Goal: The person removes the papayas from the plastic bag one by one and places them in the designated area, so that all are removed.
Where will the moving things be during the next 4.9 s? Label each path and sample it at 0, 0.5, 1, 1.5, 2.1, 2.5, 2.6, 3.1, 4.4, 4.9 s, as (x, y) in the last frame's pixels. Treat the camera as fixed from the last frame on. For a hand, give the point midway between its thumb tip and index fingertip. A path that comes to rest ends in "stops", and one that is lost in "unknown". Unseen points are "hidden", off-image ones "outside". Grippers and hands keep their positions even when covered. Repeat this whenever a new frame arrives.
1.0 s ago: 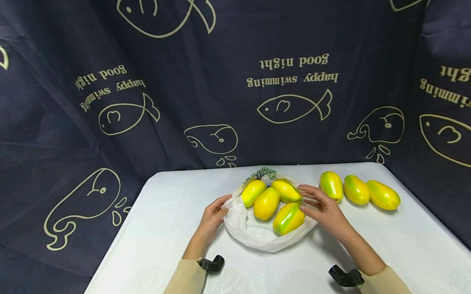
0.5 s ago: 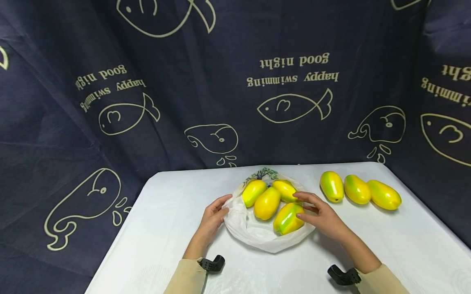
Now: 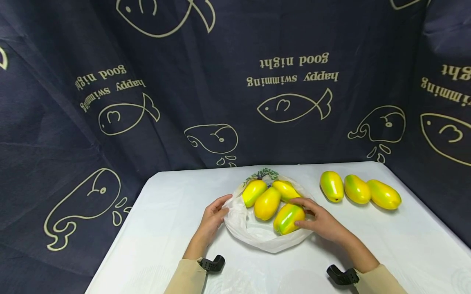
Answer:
yellow-green papaya: (289, 219) (288, 220) (287, 221) (289, 216) (300, 209) (314, 205) (318, 205) (335, 206) (367, 212) (368, 211)
right hand: (293, 213) (292, 215) (291, 216) (293, 213) (307, 206) (321, 203) (324, 203) (343, 204) (376, 210) (379, 209)

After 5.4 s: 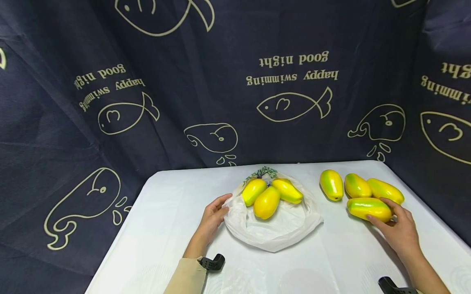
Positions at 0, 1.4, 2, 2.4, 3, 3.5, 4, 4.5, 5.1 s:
left hand: (231, 203) (231, 202) (230, 203) (230, 202) (230, 202) (230, 194) (246, 187) (262, 197) (268, 201)
right hand: (380, 208) (362, 194) (317, 191) (306, 192) (309, 193) stops

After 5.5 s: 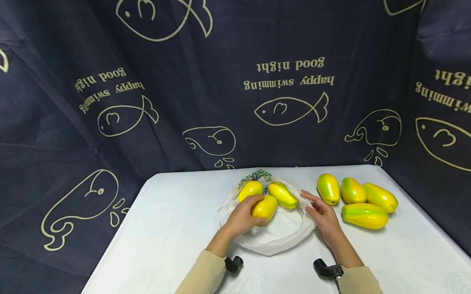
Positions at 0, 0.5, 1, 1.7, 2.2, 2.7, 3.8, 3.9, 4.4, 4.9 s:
yellow papaya: (263, 210) (264, 210) (262, 207) (247, 190) (221, 184) (208, 187) (196, 196) stops
left hand: (267, 209) (266, 210) (264, 206) (245, 190) (220, 184) (207, 188) (195, 196) stops

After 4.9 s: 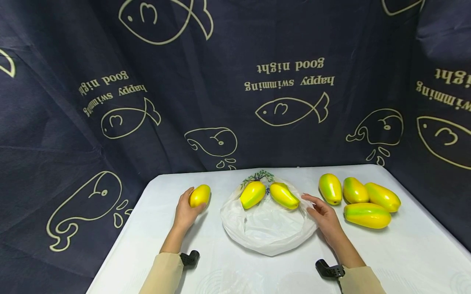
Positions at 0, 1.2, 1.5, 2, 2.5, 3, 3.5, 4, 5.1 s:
yellow-green papaya: (252, 194) (252, 194) (252, 194) (254, 194) (253, 194) (253, 194) (254, 195) (254, 195) (240, 179)
left hand: (198, 197) (223, 182) (238, 184) (250, 190) (249, 190) (251, 194) (250, 195) (250, 196) (236, 184)

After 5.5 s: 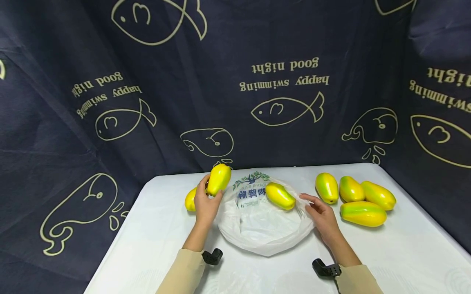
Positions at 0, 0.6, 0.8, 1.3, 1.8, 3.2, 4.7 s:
yellow-green papaya: (219, 180) (216, 189) (216, 191) (215, 194) stops
left hand: (216, 183) (213, 192) (213, 194) (212, 197) (211, 198) (221, 183) (265, 184)

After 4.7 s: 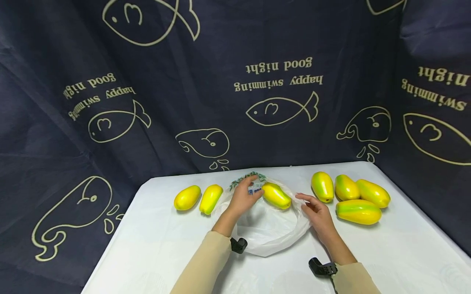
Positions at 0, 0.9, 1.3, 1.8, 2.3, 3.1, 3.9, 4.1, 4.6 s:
yellow-green papaya: (276, 196) (276, 196) (276, 196) (277, 196) (277, 196) (276, 195) (261, 200) (257, 200) (239, 205)
left hand: (261, 184) (269, 191) (274, 194) (277, 194) (277, 195) (274, 195) (260, 200) (255, 200) (237, 206)

